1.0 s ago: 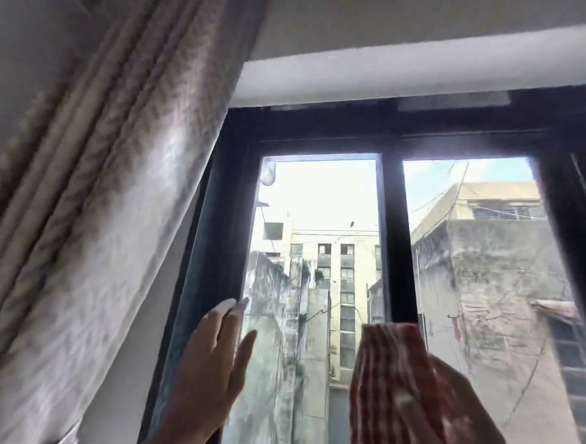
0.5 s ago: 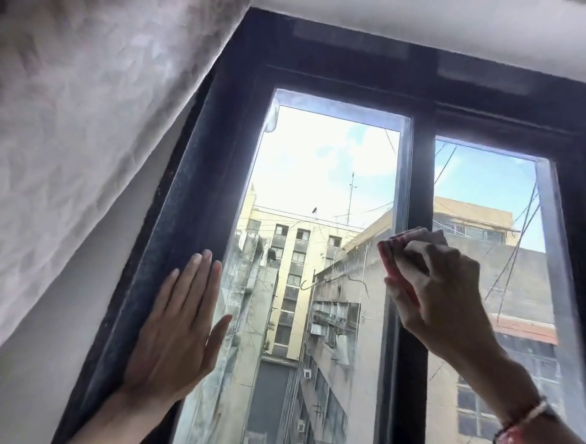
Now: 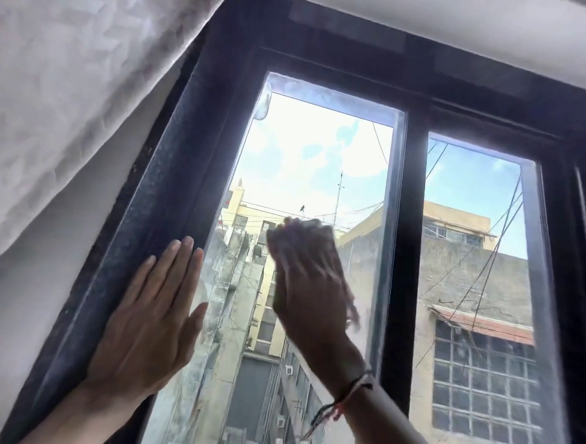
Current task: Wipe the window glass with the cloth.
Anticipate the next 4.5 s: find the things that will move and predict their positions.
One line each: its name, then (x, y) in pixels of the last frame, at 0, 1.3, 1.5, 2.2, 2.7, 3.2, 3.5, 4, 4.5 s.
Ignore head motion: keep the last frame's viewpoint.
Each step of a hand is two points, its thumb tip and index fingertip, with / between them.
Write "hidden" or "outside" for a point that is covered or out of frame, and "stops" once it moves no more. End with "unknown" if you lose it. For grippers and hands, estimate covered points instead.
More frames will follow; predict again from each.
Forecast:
red checked cloth: (307, 240) (366, 265) (248, 364) (318, 228) (371, 382) (577, 378) (544, 332) (515, 322) (512, 268)
left hand: (201, 301)/(189, 252) (196, 301)/(189, 252) (192, 302)/(189, 252) (188, 306)/(190, 256) (252, 306)/(242, 265) (382, 312)/(373, 264) (388, 319)/(384, 270) stops
right hand: (291, 260)/(273, 231) (353, 279)/(355, 257) (251, 390)/(230, 353) (306, 243)/(308, 213) (370, 418)/(357, 381) outside/(583, 347) (553, 343)/(552, 320) (511, 337)/(505, 303) (502, 277)/(507, 250)

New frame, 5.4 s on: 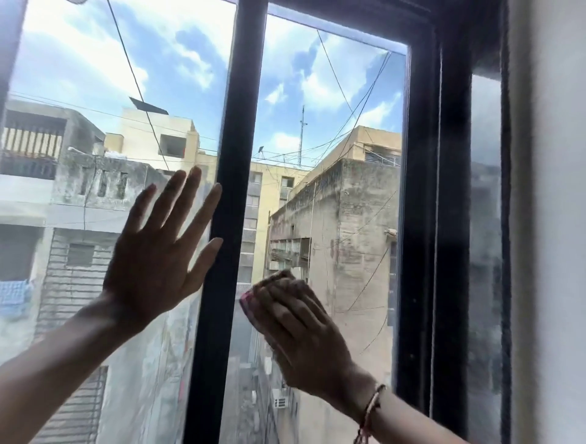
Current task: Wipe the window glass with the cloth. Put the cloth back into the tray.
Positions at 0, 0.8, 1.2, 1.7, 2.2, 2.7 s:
red checked cloth: (266, 295) (306, 171) (356, 159) (356, 214) (327, 265) outside
left hand: (213, 233)/(206, 180) (213, 234)/(206, 184) (212, 230)/(206, 181) (211, 233)/(206, 183) (179, 237)/(170, 178) outside
right hand: (273, 321)/(254, 288) (299, 190)/(303, 152) (340, 172)/(350, 143) (340, 230)/(356, 199) (321, 313)/(319, 261) outside

